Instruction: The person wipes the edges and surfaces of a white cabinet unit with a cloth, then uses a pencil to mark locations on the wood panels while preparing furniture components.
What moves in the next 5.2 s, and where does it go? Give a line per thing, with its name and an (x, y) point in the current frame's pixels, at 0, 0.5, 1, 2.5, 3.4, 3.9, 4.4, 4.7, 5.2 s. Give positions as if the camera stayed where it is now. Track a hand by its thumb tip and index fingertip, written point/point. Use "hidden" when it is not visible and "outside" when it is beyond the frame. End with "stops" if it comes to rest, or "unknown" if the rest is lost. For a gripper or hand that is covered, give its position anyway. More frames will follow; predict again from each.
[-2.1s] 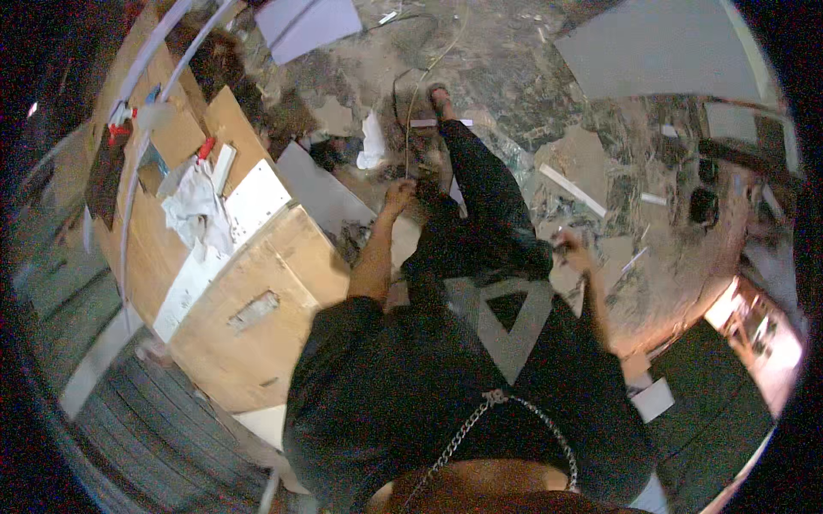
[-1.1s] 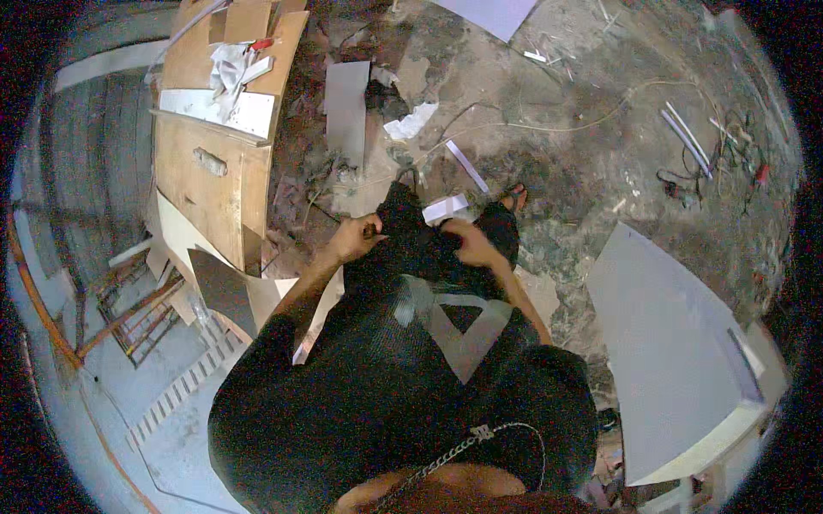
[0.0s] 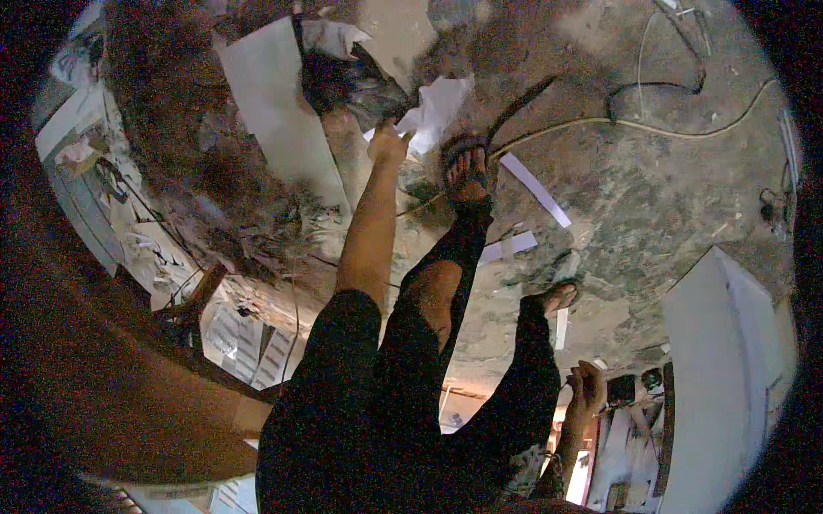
white cloth rag: (432, 113) (432, 113) (434, 122) (578, 448) (671, 436) (704, 445) (710, 457) (700, 471) (702, 481)
left hand: (411, 127)/(393, 125) (453, 222)/(447, 213) (433, 167)/(408, 151) (592, 476)/(590, 470) (665, 459)/(672, 453) (692, 461)/(696, 454) (708, 458)/(711, 448) (708, 460)/(712, 449) (707, 471)/(712, 460)
right hand: (578, 373)/(581, 364) (517, 390)/(516, 384) (516, 407)/(515, 404) (578, 464)/(583, 464) (667, 458)/(674, 451) (700, 467)/(703, 464) (707, 475)/(711, 475) (701, 482)/(705, 484) (705, 487)/(706, 491)

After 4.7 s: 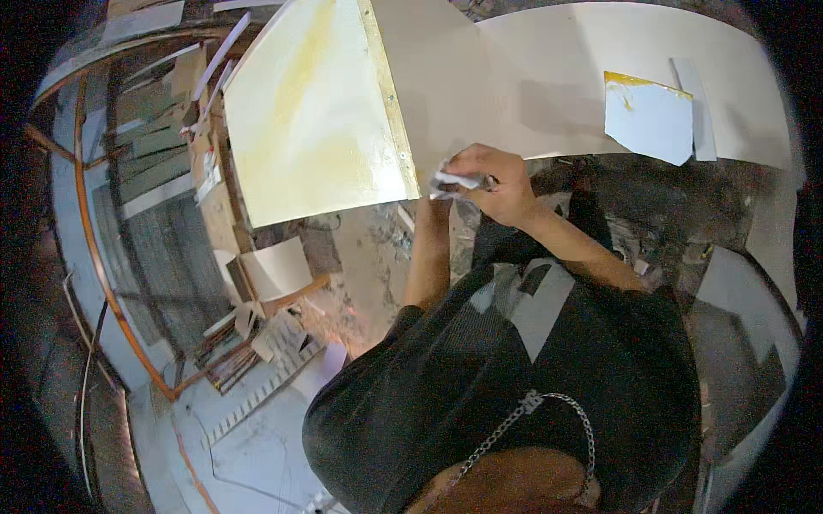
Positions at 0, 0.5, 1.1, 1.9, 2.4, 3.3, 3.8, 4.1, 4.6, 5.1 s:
white cloth rag: (453, 184) (424, 168) (482, 117) (451, 159) (443, 149) (457, 156) (450, 170) (441, 168) (453, 131) (429, 125)
left hand: (432, 152)/(444, 143) (419, 152)/(431, 139) (421, 149)/(432, 132) (424, 154)/(436, 138) (418, 153)/(427, 131) (422, 156)/(435, 132) (426, 159)/(439, 139) (430, 162)/(441, 135) (428, 124)/(434, 114) (420, 138)/(424, 119)
right hand: (455, 186)/(449, 169) (438, 165)/(430, 159) (492, 102)/(496, 53) (457, 183)/(468, 149) (457, 171)/(454, 162) (468, 163)/(458, 142) (454, 181)/(445, 140) (434, 164)/(437, 139) (446, 130)/(455, 101) (435, 123)/(433, 113)

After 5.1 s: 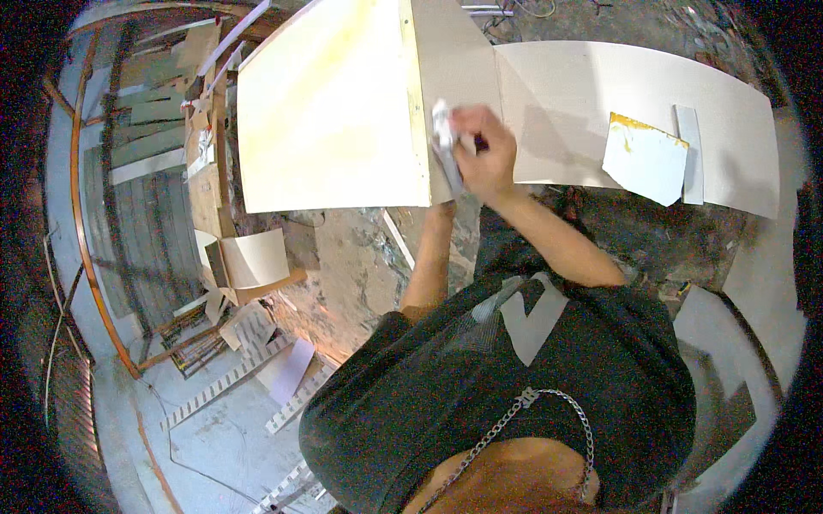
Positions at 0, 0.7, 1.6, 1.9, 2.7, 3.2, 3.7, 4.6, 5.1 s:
white cloth rag: (445, 139) (443, 166) (477, 113) (456, 146) (456, 164) (445, 145) (450, 179) outside outside
left hand: (430, 149)/(435, 132) (428, 158)/(434, 140) (438, 141)/(442, 126) (440, 147)/(444, 132) (441, 149)/(442, 133) (438, 160)/(439, 143) (439, 162)/(440, 144) (438, 200)/(436, 181) (440, 203)/(437, 183)
right hand: (451, 138)/(451, 129) (453, 169)/(451, 159) (479, 100)/(495, 81) (461, 164)/(465, 138) (473, 184)/(458, 156) (467, 159)/(442, 141) (474, 188)/(443, 172) outside (441, 3)/outside

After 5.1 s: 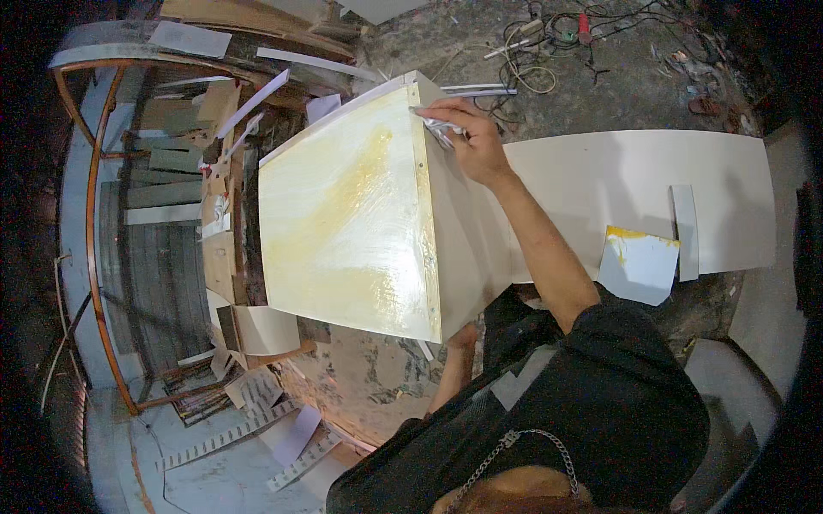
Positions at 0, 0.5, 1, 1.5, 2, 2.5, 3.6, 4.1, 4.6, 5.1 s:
white cloth rag: (441, 127) (469, 132) (436, 108) (428, 105) (462, 160) (443, 183) (464, 168) (444, 186) (440, 214) (463, 176)
left hand: (449, 310)/(447, 290) (446, 307)/(443, 286) (449, 294)/(446, 273) (447, 289)/(448, 266) (441, 291)/(447, 268) (440, 293)/(445, 269) (445, 297)/(440, 269) (431, 297)/(440, 270) (437, 303)/(443, 277) unknown
right hand: (451, 130)/(431, 107) (483, 124)/(479, 107) (446, 105)/(441, 90) (439, 114)/(432, 103) (472, 148)/(466, 139) (452, 190)/(440, 177) (475, 162)/(466, 154) (452, 192)/(447, 175) (452, 220)/(447, 207) (477, 171)/(467, 164)

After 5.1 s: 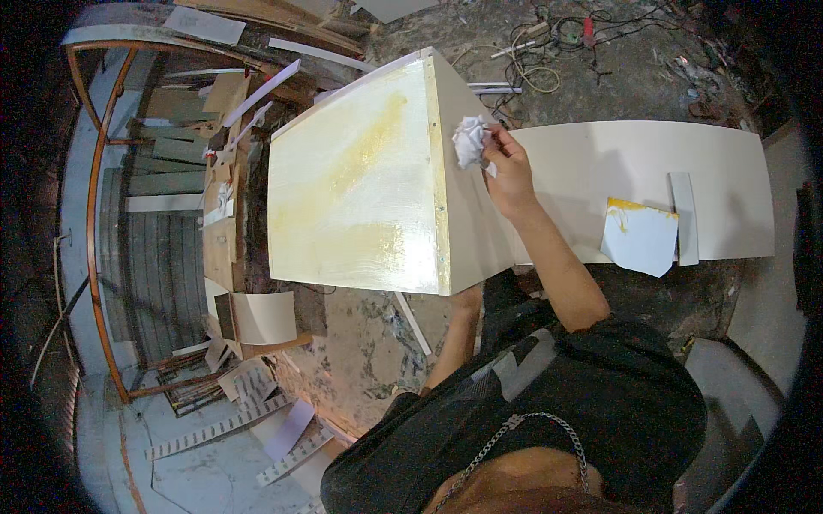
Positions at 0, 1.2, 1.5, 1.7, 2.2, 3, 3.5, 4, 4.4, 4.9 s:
white cloth rag: (472, 141) (446, 148) (449, 160) (447, 141) (450, 166) (443, 180) (448, 193) (459, 135) (450, 126) (450, 150)
right hand: (485, 136)/(476, 130) (461, 154)/(453, 142) (462, 166)/(455, 156) (459, 153)/(453, 141) (461, 172)/(453, 160) (459, 182)/(448, 170) (467, 194)/(453, 182) (462, 129)/(463, 116) (459, 137)/(457, 128) (463, 166)/(459, 156)

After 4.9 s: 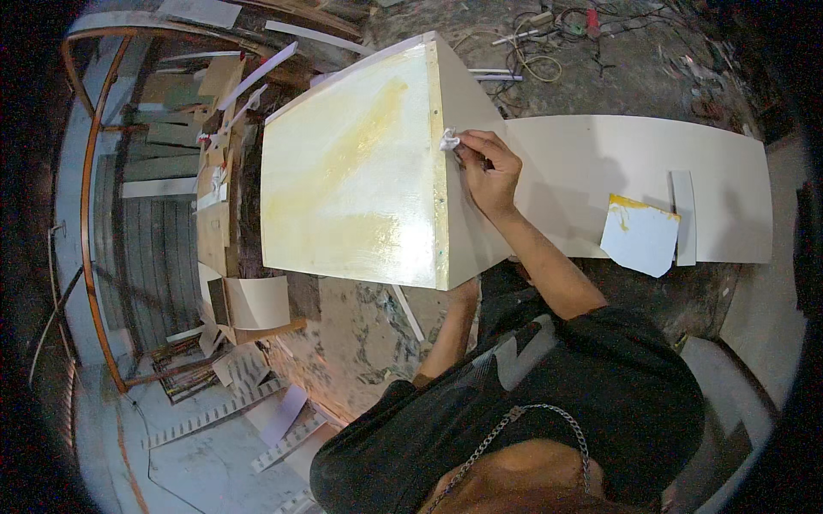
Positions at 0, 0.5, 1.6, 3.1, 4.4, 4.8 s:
white cloth rag: (450, 140) (446, 174) (448, 110) (438, 36) (452, 65) (456, 236)
right hand: (463, 157)/(459, 146) (464, 167)/(458, 159) (455, 123)/(459, 114) (449, 38)/(454, 34) (454, 70)/(459, 65) (466, 238)/(466, 229)

